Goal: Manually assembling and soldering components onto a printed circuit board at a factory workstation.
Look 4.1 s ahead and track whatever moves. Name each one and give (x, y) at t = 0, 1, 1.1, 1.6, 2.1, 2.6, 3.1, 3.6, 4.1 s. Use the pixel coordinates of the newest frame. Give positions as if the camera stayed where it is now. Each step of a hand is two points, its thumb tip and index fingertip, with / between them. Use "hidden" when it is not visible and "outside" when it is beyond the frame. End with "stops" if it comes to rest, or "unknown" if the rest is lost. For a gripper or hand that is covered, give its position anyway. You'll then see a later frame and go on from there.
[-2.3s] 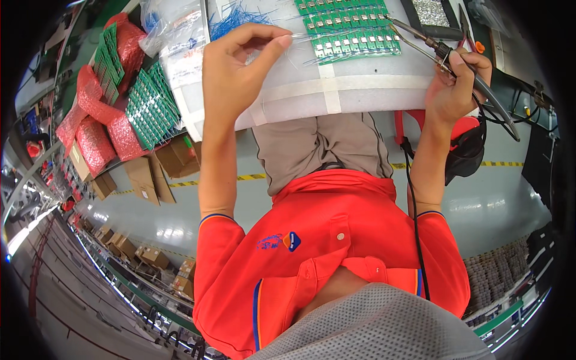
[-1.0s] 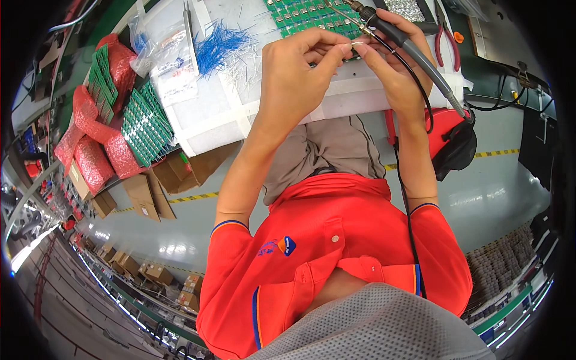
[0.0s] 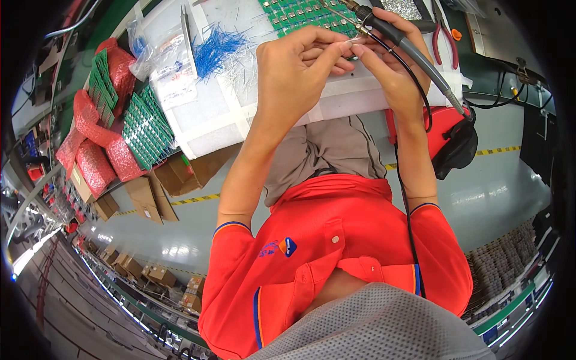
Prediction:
soldering iron with grey handle: (402, 41) (407, 40) (407, 41) (431, 56) (431, 66) (431, 67) (433, 68) (433, 66) (439, 66)
small bunch of thin white wires: (353, 41) (354, 41) (354, 39) (327, 37) (333, 35) (331, 34) (339, 32) (341, 32) (344, 31)
left hand: (344, 44)/(345, 40) (348, 49)/(341, 51) (344, 47)/(337, 47) (326, 39)/(321, 37) (326, 39)/(320, 37) (326, 39)/(320, 37) (335, 35)/(330, 33) stops
right hand: (360, 45)/(374, 12) (362, 43)/(380, 10) (361, 42)/(379, 10) (412, 42)/(420, 35) (409, 53)/(420, 53) (416, 54)/(427, 54) (415, 53)/(426, 56) (415, 51)/(425, 54) (426, 53)/(435, 55)

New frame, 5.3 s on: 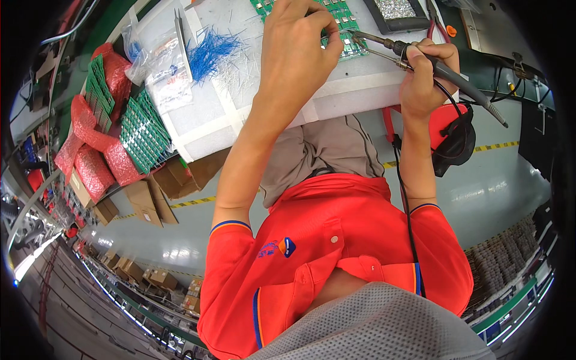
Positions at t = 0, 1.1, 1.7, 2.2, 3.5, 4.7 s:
soldering iron with grey handle: (432, 63) (437, 67) (438, 66) (437, 65) (450, 49) (364, 31)
small bunch of thin white wires: (342, 31) (349, 30) (350, 30) (348, 30) (293, 34) (315, 56)
left hand: (335, 34)/(332, 31) (342, 31)/(339, 27) (343, 31)/(340, 27) (341, 31)/(338, 28) (283, 41)/(281, 39) (305, 62)/(300, 56)
right hand: (414, 49)/(423, 52) (423, 53)/(432, 55) (424, 52)/(433, 55) (420, 50)/(430, 55) (472, 67)/(450, 38) (329, 51)/(341, 12)

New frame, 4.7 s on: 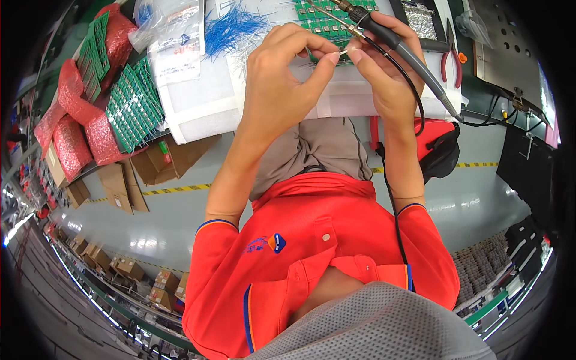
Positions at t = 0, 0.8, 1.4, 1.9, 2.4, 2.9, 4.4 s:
soldering iron with grey handle: (393, 41) (383, 40) (397, 56) (388, 50) (398, 52) (403, 55) (403, 45)
small bunch of thin white wires: (342, 53) (335, 44) (297, 20) (298, 22) (299, 20) (306, 19) (302, 8)
left hand: (333, 57)/(329, 50) (326, 49)/(320, 47) (289, 24)/(284, 24) (289, 24)/(286, 23) (289, 24)/(286, 24) (296, 19)/(293, 17) (294, 12)/(289, 8)
right hand: (355, 52)/(376, 19) (345, 53)/(364, 17) (380, 47)/(391, 46) (363, 41)/(376, 36) (378, 40)/(391, 38) (387, 39)/(398, 38) (390, 37)/(397, 30)

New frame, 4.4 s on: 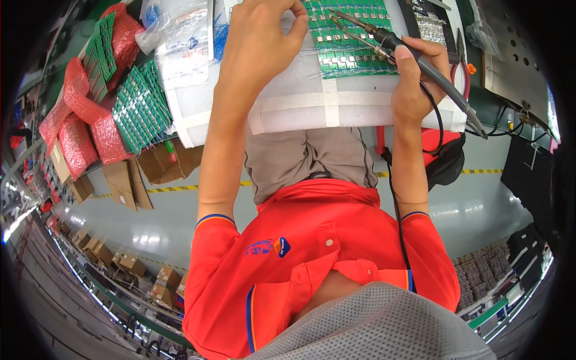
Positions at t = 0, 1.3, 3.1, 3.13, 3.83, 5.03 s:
left hand: (305, 19)/(300, 15) (304, 12)/(301, 8) (301, 14)/(301, 9) (301, 14)/(301, 9) (267, 49)/(263, 43) (262, 81)/(259, 79)
right hand: (401, 48)/(408, 41) (396, 39)/(401, 33) (398, 43)/(402, 35) (398, 43)/(403, 35) (406, 44)/(409, 37) (411, 41)/(413, 35)

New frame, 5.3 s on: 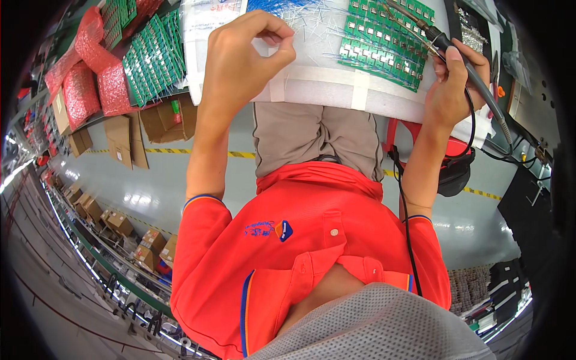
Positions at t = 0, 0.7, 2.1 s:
small bunch of thin white wires: (296, 38) (295, 21) (408, 39)
left hand: (288, 42)/(285, 35) (287, 26)/(298, 12) (404, 49)/(400, 37)
right hand: (453, 49)/(456, 44) (452, 48)/(456, 43) (415, 42)/(441, 23)

